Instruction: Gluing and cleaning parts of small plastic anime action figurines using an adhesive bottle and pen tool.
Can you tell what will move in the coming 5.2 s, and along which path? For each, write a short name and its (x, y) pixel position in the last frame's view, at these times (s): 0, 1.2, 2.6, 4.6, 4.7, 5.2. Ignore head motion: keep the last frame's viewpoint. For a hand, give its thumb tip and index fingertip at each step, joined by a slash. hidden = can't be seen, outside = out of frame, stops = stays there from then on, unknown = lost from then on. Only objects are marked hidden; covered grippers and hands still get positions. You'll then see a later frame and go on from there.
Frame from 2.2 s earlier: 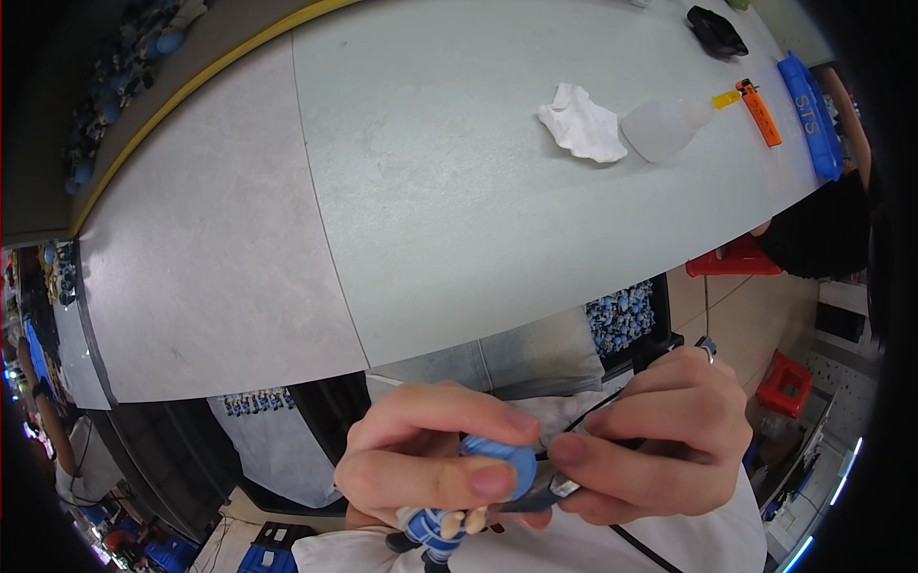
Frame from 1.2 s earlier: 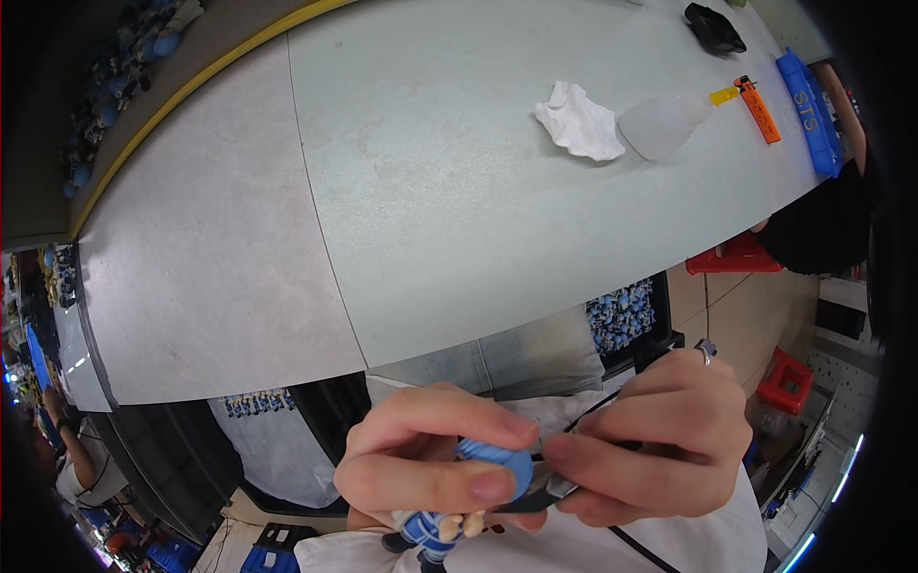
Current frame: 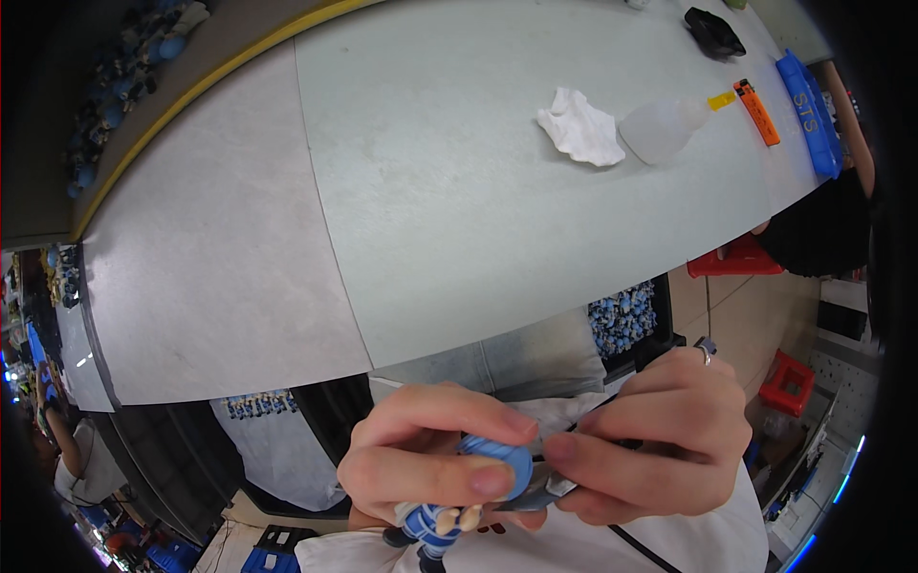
blue-haired anime figurine: (452, 509) (426, 479) (383, 458) hidden hidden (380, 469)
metal craft knife: (561, 486) (682, 377) (617, 376) (595, 308) (594, 307) (662, 301)
left hand: (529, 496)/(489, 471) (511, 498)/(431, 428) (444, 437)/(359, 416) (440, 426)/(358, 417) (440, 427)/(358, 418) (424, 459)/(353, 444)
right hand: (548, 492)/(561, 451) (658, 373)/(660, 328) (595, 357)/(600, 342) (588, 300)/(586, 289) (589, 299)/(587, 289) (656, 296)/(666, 276)

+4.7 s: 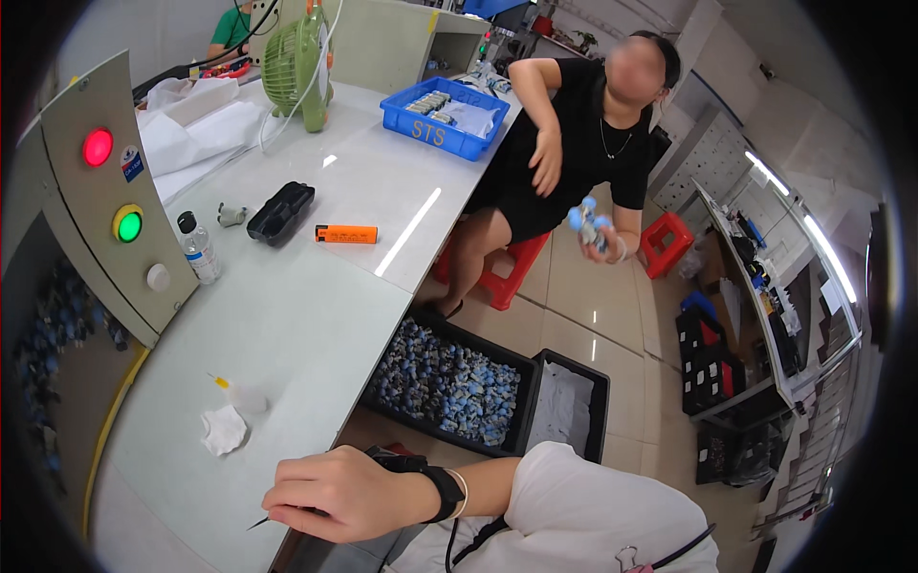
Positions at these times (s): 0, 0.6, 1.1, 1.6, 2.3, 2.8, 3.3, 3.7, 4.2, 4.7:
metal craft knife: (294, 511) (310, 487) (309, 424) (292, 476) (310, 473) (313, 481) (313, 484) (314, 485) (312, 477) (317, 486)
right hand: (283, 512)/(283, 506) (308, 485)/(294, 477) (303, 429)/(294, 422) (294, 492)/(273, 479) (305, 489)/(302, 488) stops

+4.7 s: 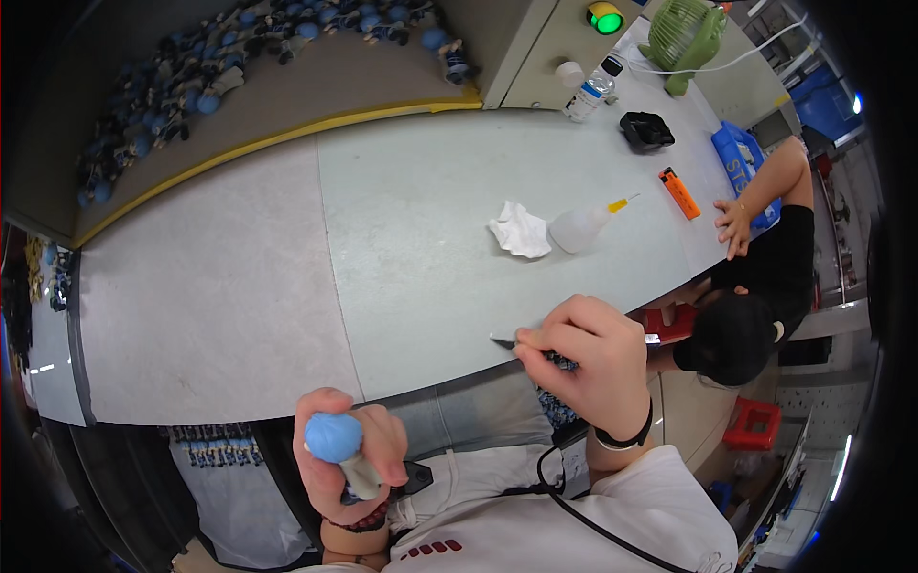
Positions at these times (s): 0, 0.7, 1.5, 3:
left hand: (291, 461)/(336, 392) (292, 467)/(336, 395) (302, 470)/(342, 396) (307, 470)/(334, 396)

